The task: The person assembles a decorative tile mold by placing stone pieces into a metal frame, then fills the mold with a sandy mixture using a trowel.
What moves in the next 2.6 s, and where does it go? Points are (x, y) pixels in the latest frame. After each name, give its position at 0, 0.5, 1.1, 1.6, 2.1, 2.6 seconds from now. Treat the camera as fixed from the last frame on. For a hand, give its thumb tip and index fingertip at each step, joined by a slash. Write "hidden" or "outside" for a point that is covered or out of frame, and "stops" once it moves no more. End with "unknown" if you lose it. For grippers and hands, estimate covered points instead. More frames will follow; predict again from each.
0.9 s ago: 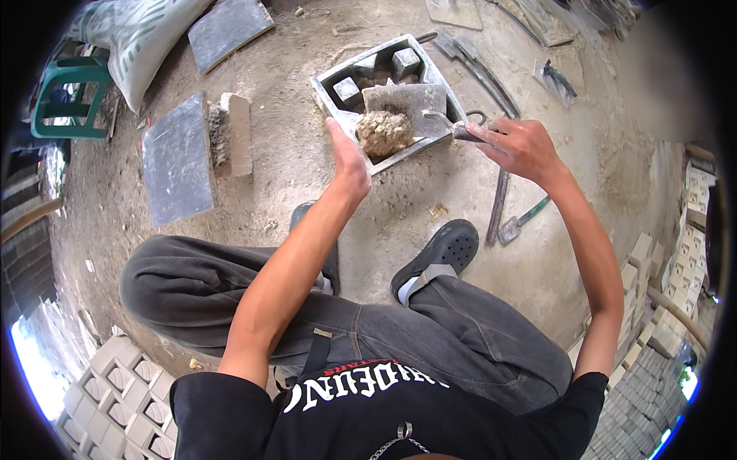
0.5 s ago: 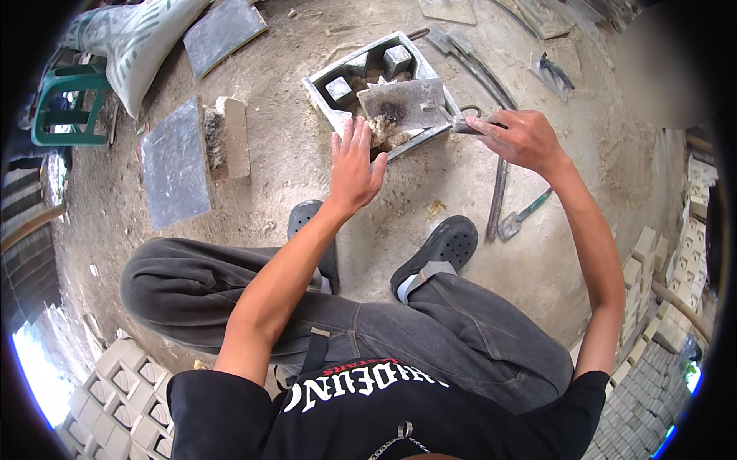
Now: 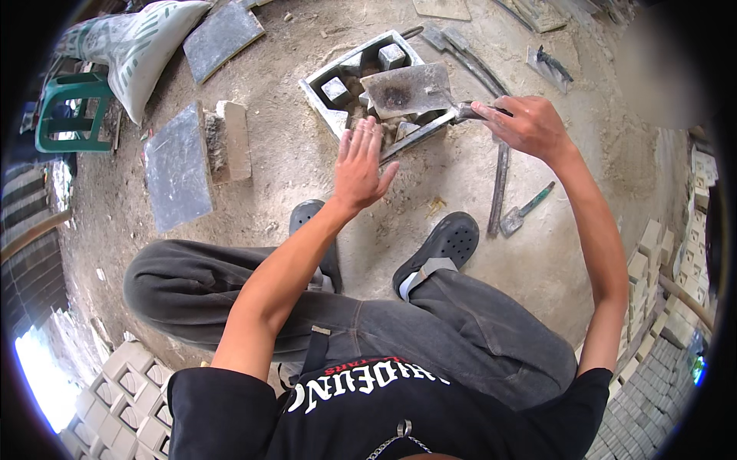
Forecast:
metal trowel with dark handle: (423, 93) (449, 83) (578, 157) (591, 116) (591, 128) (544, 126)
left hand: (399, 164)/(376, 125) (384, 150)/(356, 107) (433, 112)/(420, 64) (435, 114)/(414, 65) (438, 109)/(411, 63) (380, 59)/(397, 56)
right hand: (491, 121)/(474, 108) (516, 125)/(503, 104) (581, 168)/(576, 174) (596, 121)/(593, 124) (590, 143)/(586, 146) (558, 172)/(561, 159)

